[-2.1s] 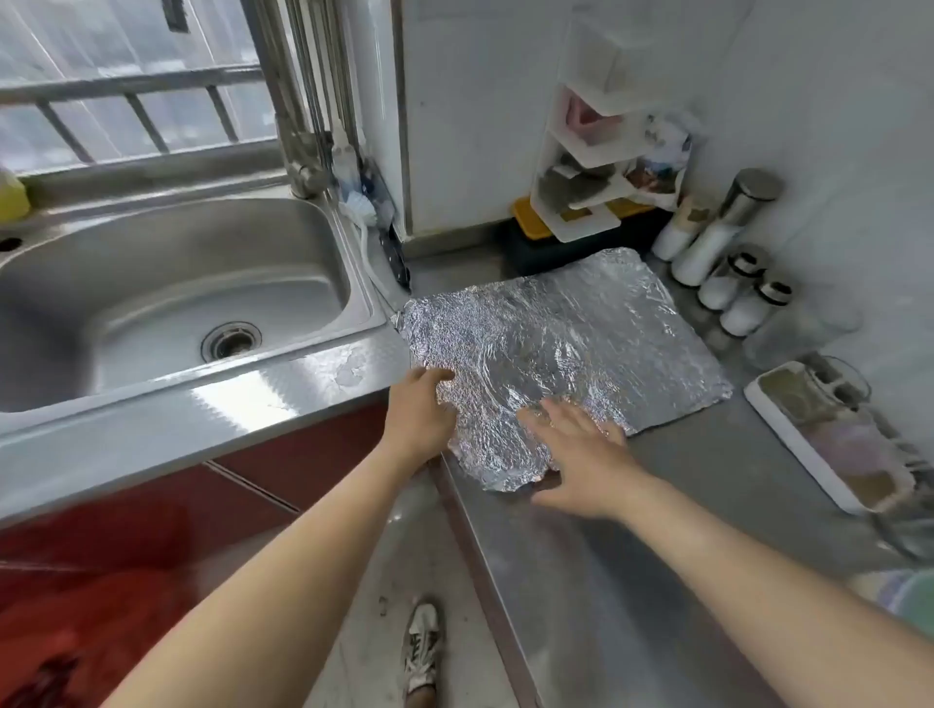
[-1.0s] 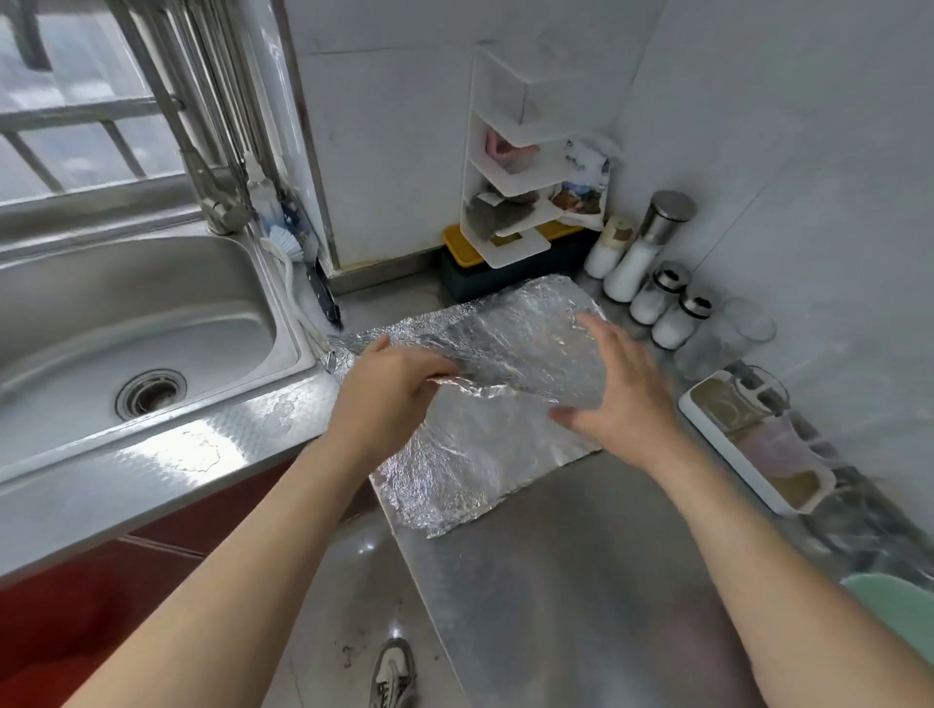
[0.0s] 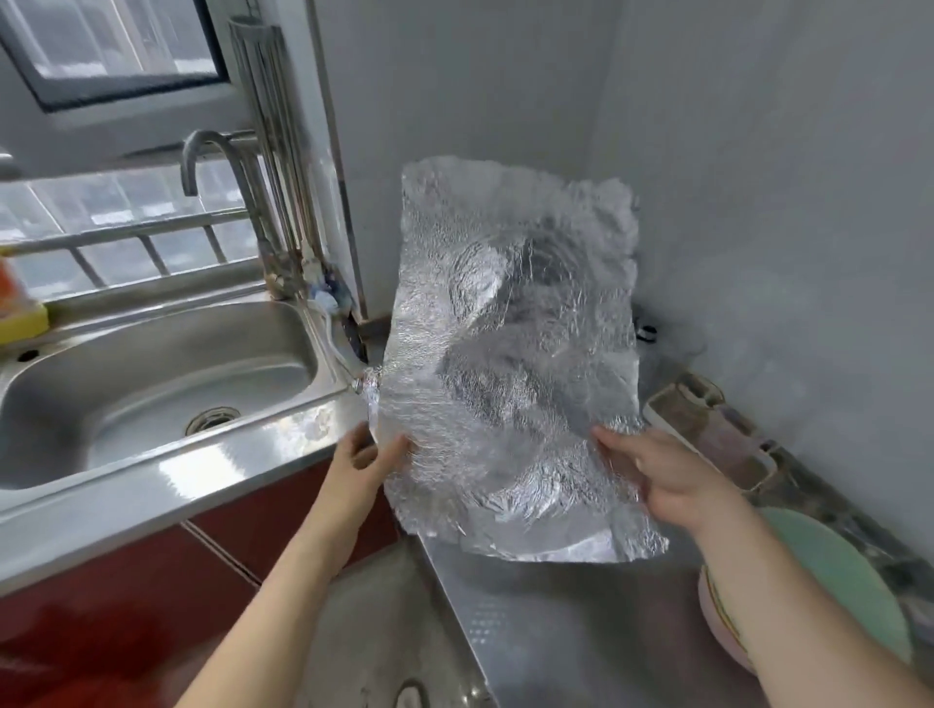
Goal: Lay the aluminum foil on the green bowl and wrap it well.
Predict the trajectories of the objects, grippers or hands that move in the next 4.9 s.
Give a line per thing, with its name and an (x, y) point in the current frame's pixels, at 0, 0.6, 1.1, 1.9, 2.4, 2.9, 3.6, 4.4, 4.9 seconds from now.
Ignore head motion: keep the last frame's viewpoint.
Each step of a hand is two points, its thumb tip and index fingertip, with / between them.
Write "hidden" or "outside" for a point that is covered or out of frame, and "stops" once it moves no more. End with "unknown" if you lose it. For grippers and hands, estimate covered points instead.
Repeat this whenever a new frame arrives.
crinkled aluminum foil sheet: (514, 362) (497, 511) (503, 540) (510, 495) (520, 504) (525, 503) (529, 505) (532, 505) (546, 490)
left hand: (409, 437)/(388, 424) (401, 565)/(391, 531) (380, 617)/(428, 586) (405, 556)/(408, 559) (432, 565)/(428, 585) (489, 572)/(492, 533) (560, 598)/(554, 544) (553, 598)/(541, 543) (556, 602)/(545, 545)
right hand: (582, 431)/(591, 431) (589, 553)/(609, 490) (628, 622)/(545, 585) (594, 574)/(599, 583) (621, 570)/(636, 594) (615, 562)/(633, 590) (629, 562)/(644, 569) (608, 629)/(620, 579) (580, 558)/(593, 519)

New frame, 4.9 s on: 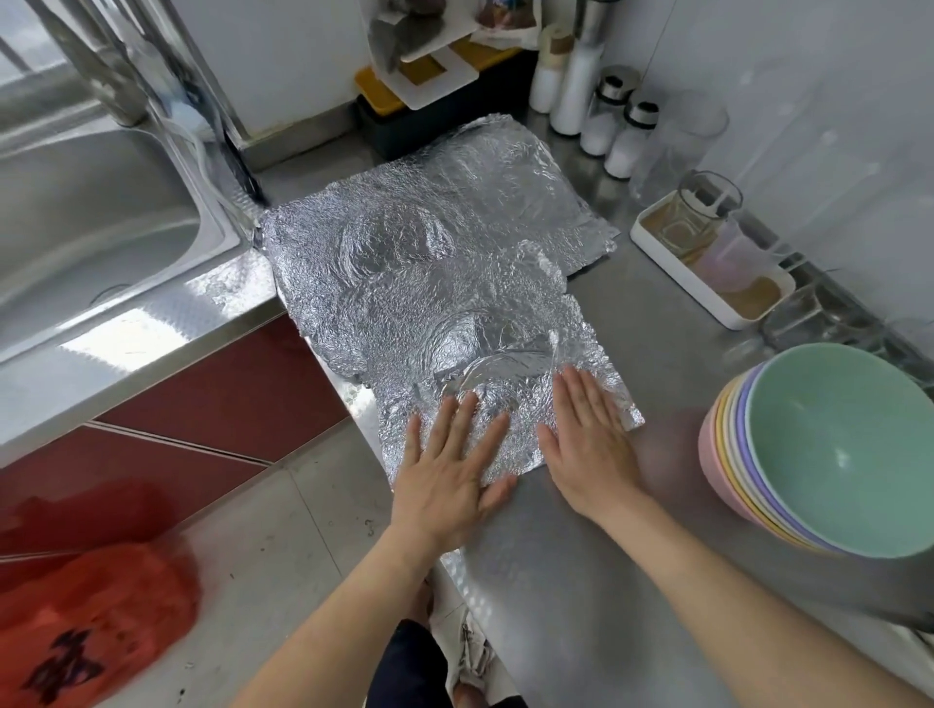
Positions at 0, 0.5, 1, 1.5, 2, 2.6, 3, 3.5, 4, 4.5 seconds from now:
crinkled aluminum foil sheet: (482, 358) (469, 341) (477, 368) (548, 411) (548, 411) (463, 363) (441, 351) (430, 278) (336, 89) (505, 301)
green plastic bowl: (843, 450) (843, 450) (843, 450) (893, 479) outside (649, 357) (630, 375) (633, 358) (559, 346) (551, 350)
left hand: (513, 470)/(501, 409) (508, 439)/(500, 385) (565, 409)/(563, 376) (759, 454)/(749, 443) (810, 405)/(788, 466) (500, 464)/(511, 413) (499, 451)/(500, 384) (425, 333)/(452, 296) (320, 186)/(301, 165) (371, 293)/(363, 311)
right hand: (541, 420)/(559, 373) (541, 406)/(562, 358) (650, 384)/(651, 327) (791, 423)/(785, 453) (848, 416)/(828, 421) (657, 467)/(648, 472) (663, 471)/(628, 447) (654, 446)/(635, 426) (558, 408)/(570, 336) (579, 403)/(624, 347)

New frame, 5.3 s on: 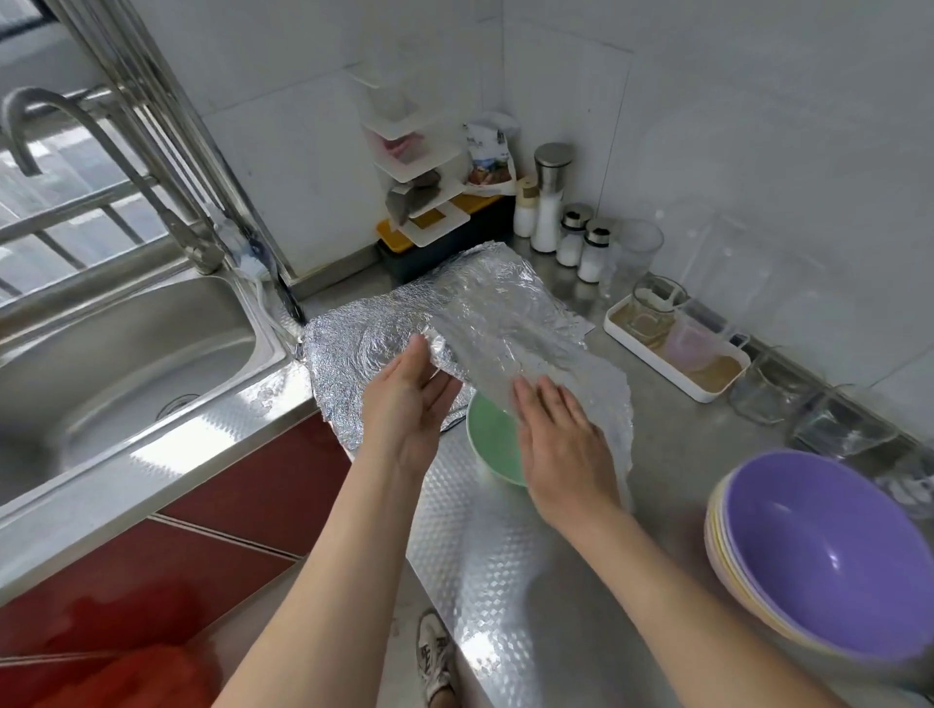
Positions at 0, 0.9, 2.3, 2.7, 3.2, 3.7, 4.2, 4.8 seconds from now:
crinkled aluminum foil sheet: (525, 365) (497, 397) (484, 476) (485, 472) (482, 463) (475, 493) (476, 486) (472, 503)
left hand: (419, 337)/(431, 348) (402, 480)/(420, 487) (511, 549)/(514, 522) (494, 536)/(488, 524) (492, 532)/(487, 525) (541, 562)/(533, 552) (520, 576)/(524, 545) (529, 550)/(524, 548)
right hand: (516, 411)/(518, 377) (529, 465)/(501, 431) (580, 565)/(547, 517) (536, 534)/(531, 519) (538, 524)/(534, 524) (587, 541)/(558, 530) (568, 543)/(559, 554) (563, 520)/(569, 540)

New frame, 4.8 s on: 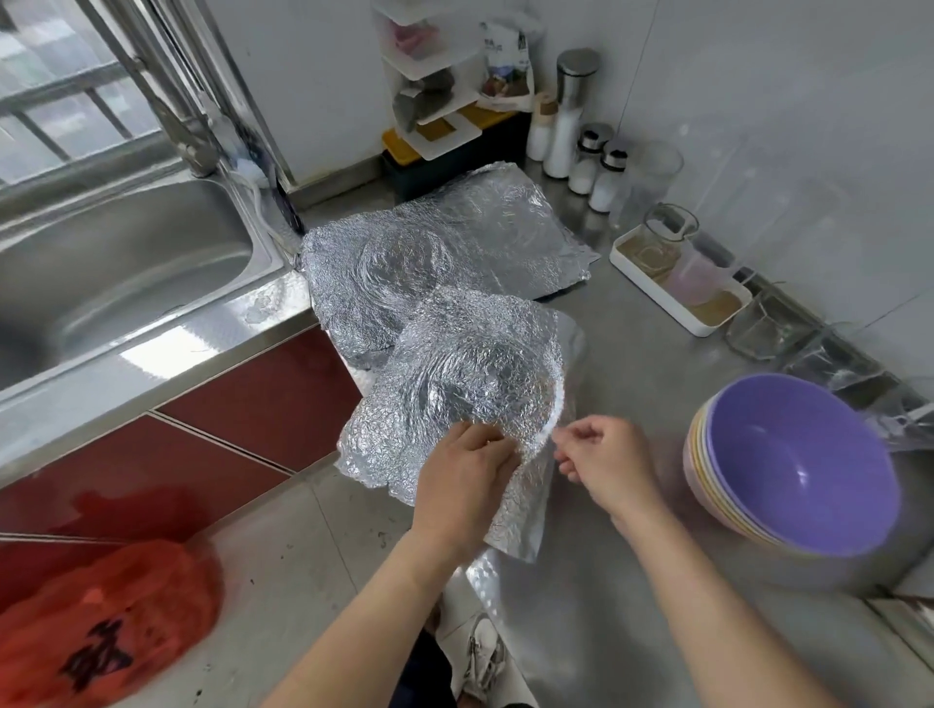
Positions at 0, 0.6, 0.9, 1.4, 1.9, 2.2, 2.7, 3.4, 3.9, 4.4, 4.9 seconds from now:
crinkled aluminum foil sheet: (467, 401) (469, 399) (472, 387) (471, 389) (473, 399) (478, 397) (481, 399) (481, 399) (471, 420) stops
left hand: (517, 452)/(512, 451) (529, 463)/(518, 454) (513, 459)/(506, 456) (515, 460)/(511, 459) (512, 463)/(507, 456) (510, 467)/(506, 454) (500, 466)/(499, 462) (503, 469)/(497, 465) (548, 473)/(537, 457) (527, 479)/(521, 459) (509, 486)/(511, 484)
right hand: (552, 428)/(556, 446) (540, 430)/(545, 464) (542, 418)/(555, 452) (527, 452)/(530, 453) (562, 455)/(539, 440) (528, 466)/(523, 457) (555, 447)/(535, 444) (541, 454)/(537, 453) (574, 450)/(547, 437) (553, 464)/(542, 455) (551, 448)/(541, 457)

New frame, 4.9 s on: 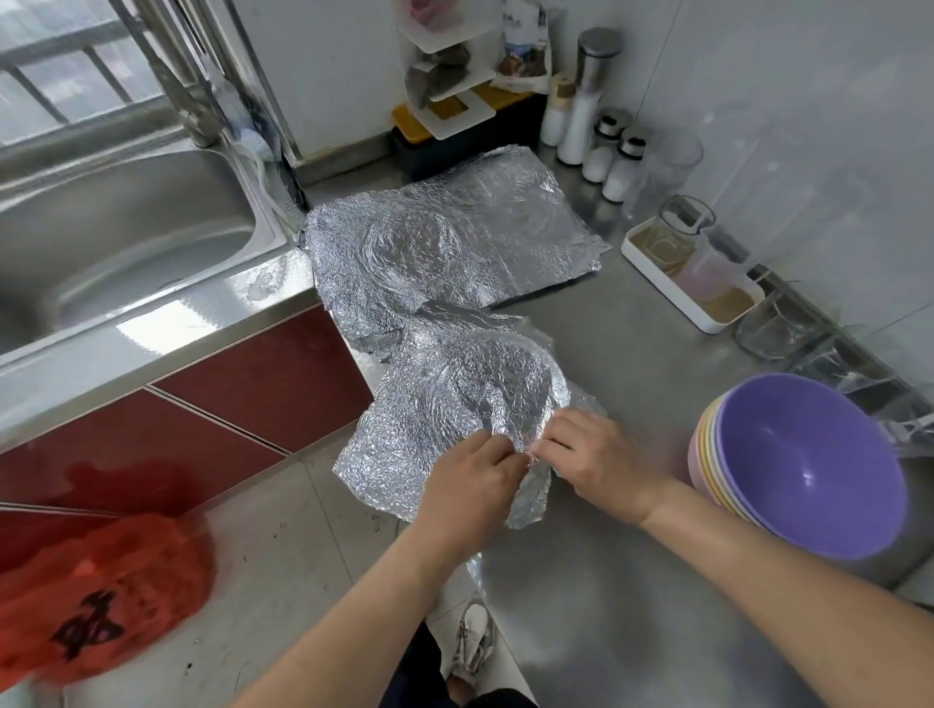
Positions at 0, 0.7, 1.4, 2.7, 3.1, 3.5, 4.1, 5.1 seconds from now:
crinkled aluminum foil sheet: (470, 406) (486, 413) (487, 413) (479, 402) (482, 407) (482, 408) (488, 414) (489, 411)
left hand: (511, 476)/(514, 474) (517, 457)/(508, 399) (504, 472)/(499, 472) (511, 469)/(502, 474) (549, 478)/(531, 475) (537, 447)/(532, 397) (506, 471)/(503, 472) (523, 470)/(522, 476)
right hand: (556, 439)/(545, 448) (570, 447)/(539, 407) (544, 470)/(539, 463) (567, 449)/(559, 454) (583, 419)/(558, 381) (570, 397)/(565, 404) (567, 369)/(570, 373) (553, 429)/(580, 454)

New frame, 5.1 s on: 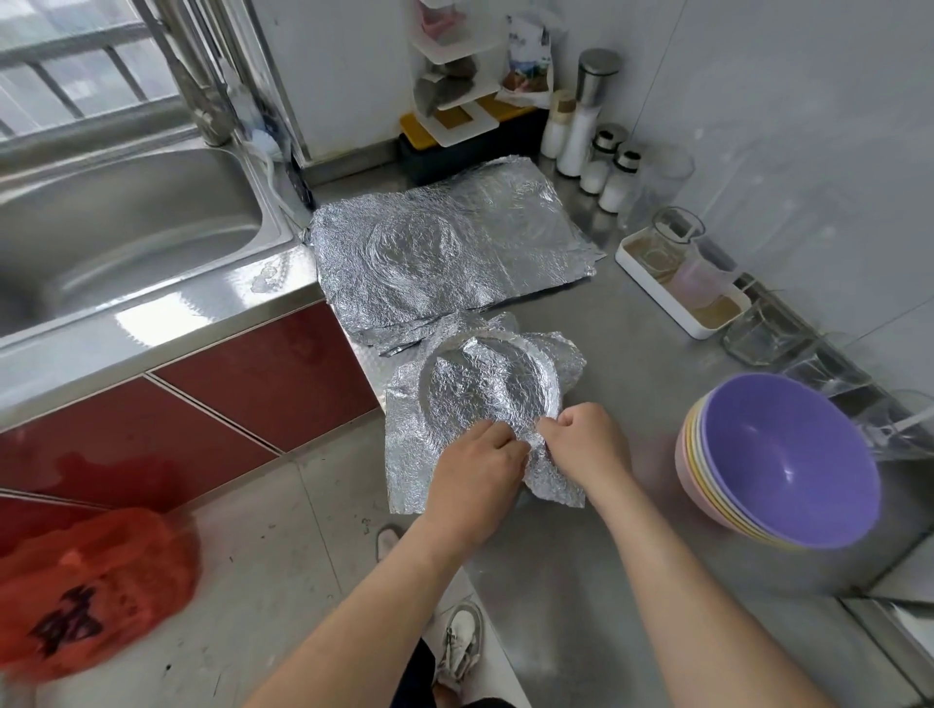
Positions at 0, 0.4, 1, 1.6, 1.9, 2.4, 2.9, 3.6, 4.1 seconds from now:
left hand: (515, 459)/(514, 465) (515, 458)/(506, 456) (542, 460)/(530, 466) (533, 463)/(520, 475) (543, 478)/(538, 474) (536, 460)/(520, 471) (538, 456)/(533, 471) (517, 466)/(503, 477) (494, 436)/(486, 411)
right hand: (546, 421)/(571, 443) (539, 431)/(567, 460) (562, 412)/(593, 433) (558, 441)/(569, 471) (565, 418)/(586, 440) (559, 423)/(584, 463) (564, 417)/(581, 439) (557, 427)/(571, 457) (572, 407)/(570, 430)

